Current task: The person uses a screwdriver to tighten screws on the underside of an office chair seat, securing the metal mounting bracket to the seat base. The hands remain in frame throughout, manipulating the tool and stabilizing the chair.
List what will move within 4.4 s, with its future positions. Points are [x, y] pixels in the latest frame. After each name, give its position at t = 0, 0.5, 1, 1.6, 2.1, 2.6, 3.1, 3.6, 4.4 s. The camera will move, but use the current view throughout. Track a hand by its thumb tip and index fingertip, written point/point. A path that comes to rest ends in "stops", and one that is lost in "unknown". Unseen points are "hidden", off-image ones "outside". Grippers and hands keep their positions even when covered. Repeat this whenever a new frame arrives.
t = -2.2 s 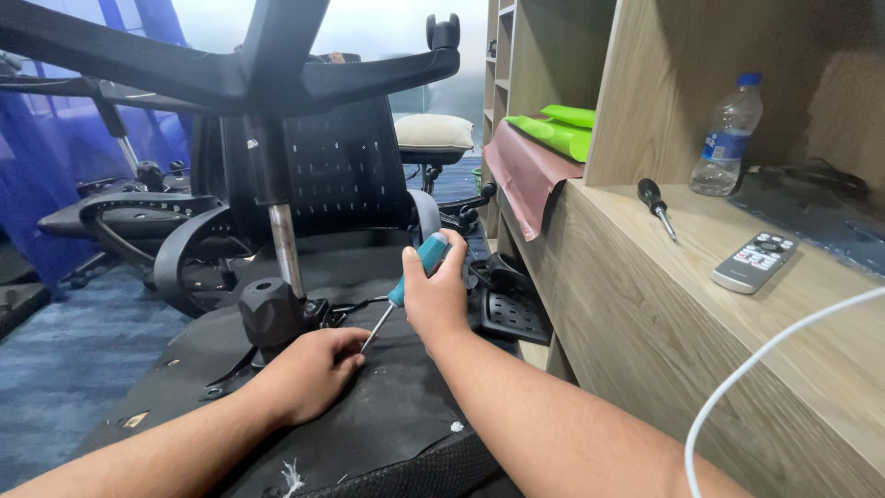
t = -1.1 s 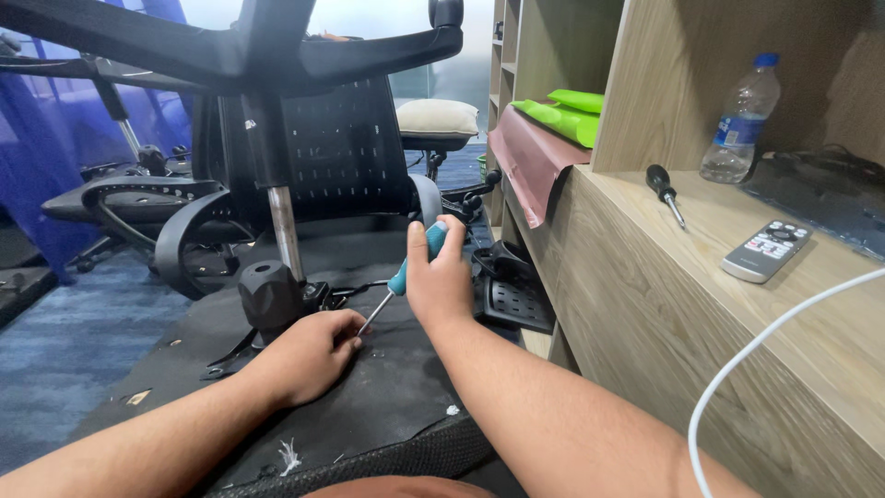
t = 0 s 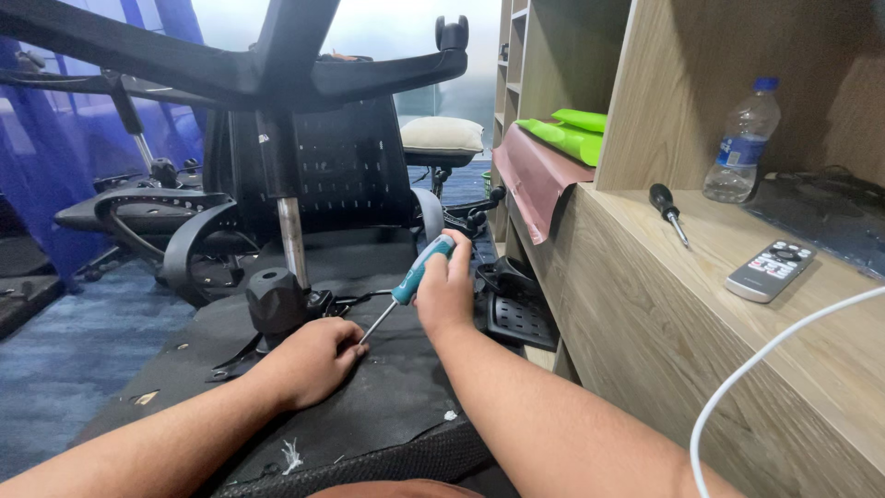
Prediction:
right hand: [434, 251]/[442, 234] [421, 251]/[446, 241] [420, 270]/[456, 257] [429, 253]/[450, 243] [417, 254]/[449, 250] [430, 255]/[452, 249] [434, 253]/[450, 240] [431, 250]/[450, 235] [430, 254]/[453, 242]

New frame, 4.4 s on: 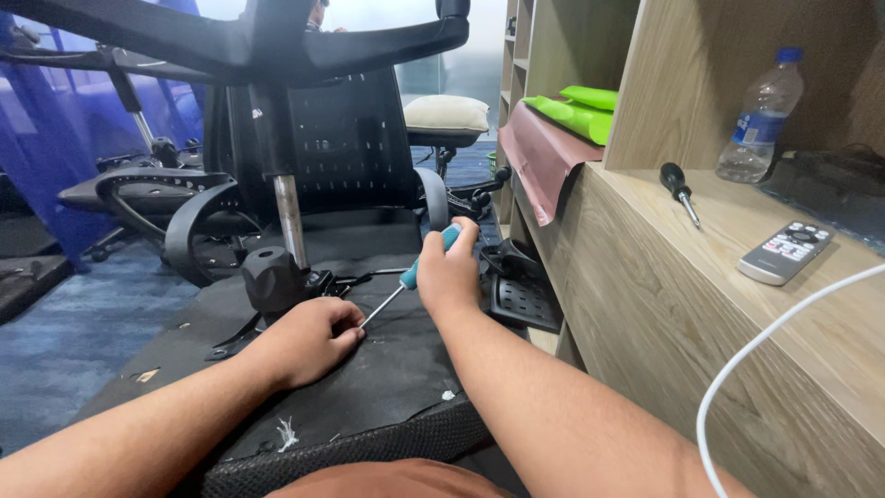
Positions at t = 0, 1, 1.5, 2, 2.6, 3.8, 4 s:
right hand: [431, 234]/[455, 222] [433, 248]/[456, 243] [440, 232]/[448, 217] [438, 234]/[442, 219] [425, 239]/[450, 228] [423, 237]/[451, 229] [438, 233]/[451, 222]

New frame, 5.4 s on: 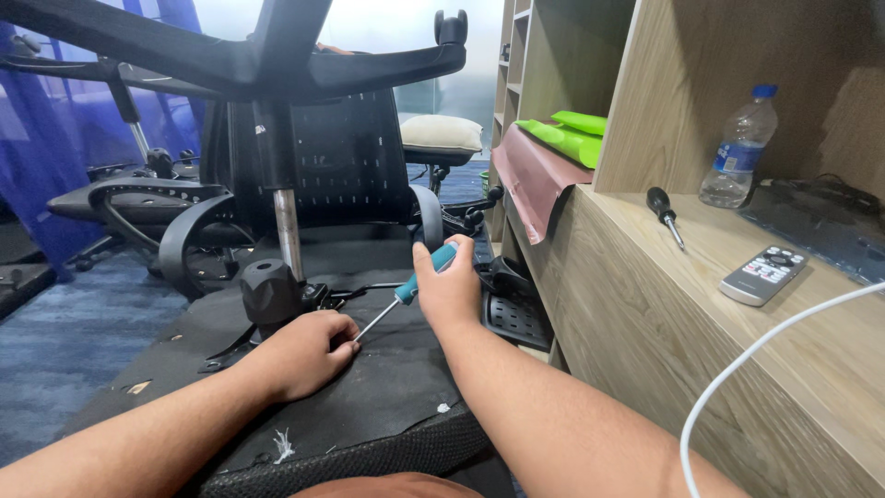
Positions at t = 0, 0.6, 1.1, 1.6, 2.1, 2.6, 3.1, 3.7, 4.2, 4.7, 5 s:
teal-handled screwdriver: [407, 292] [407, 290] [402, 295] [401, 293] [400, 293] [402, 294] [401, 294] [398, 281] [386, 282] [384, 276] [393, 282]
left hand: [356, 346]/[354, 341] [357, 347]/[355, 343] [360, 358]/[357, 333] [292, 495]/[345, 412] [220, 487]/[250, 423] [214, 486]/[253, 425] [205, 471]/[234, 423] [202, 481]/[242, 444] [204, 438]/[235, 406] [373, 322]/[353, 271] [361, 323]/[366, 309]
right hand: [422, 248]/[449, 241] [431, 252]/[446, 233] [418, 255]/[447, 239] [418, 254]/[447, 237] [417, 253]/[446, 236] [419, 254]/[448, 239] [419, 252]/[447, 239] [409, 238]/[432, 223] [387, 235]/[424, 216] [391, 248]/[439, 215] [402, 241]/[436, 227]

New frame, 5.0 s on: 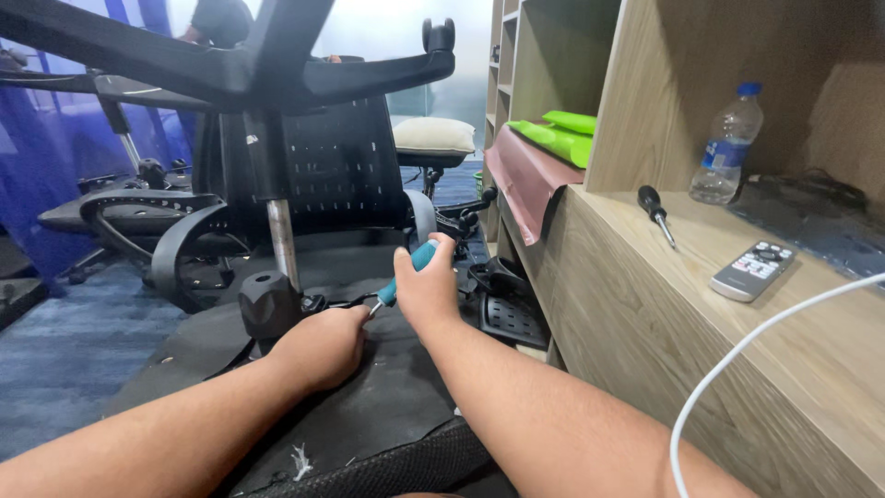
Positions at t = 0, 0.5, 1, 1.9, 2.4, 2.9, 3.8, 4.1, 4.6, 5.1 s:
left hand: [360, 333]/[365, 318] [366, 332]/[363, 334] [361, 340]/[363, 337] [360, 334]/[362, 332] stops
right hand: [399, 249]/[433, 234] [408, 247]/[432, 242] [408, 248]/[433, 239] [412, 254]/[431, 236] [411, 251]/[425, 245] [407, 256]/[430, 247] [417, 253]/[431, 240] [407, 257]/[432, 248] [416, 250]/[429, 244] [418, 255]/[427, 237]

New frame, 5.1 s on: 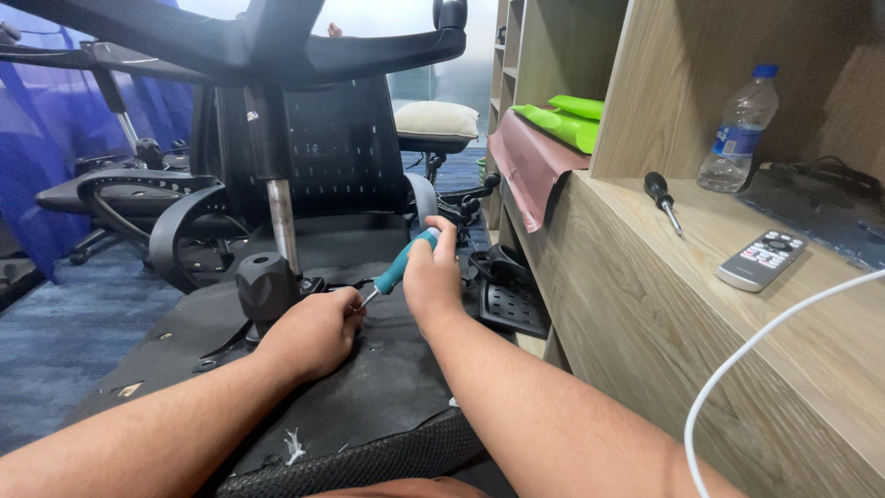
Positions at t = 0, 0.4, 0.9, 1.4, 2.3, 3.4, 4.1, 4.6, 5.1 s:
right hand: [418, 240]/[428, 222] [421, 242]/[430, 226] [421, 240]/[427, 230] [410, 238]/[433, 236] [406, 241]/[433, 238] [414, 236]/[430, 234] [417, 253]/[428, 246] [412, 236]/[432, 238] [412, 236]/[433, 240]

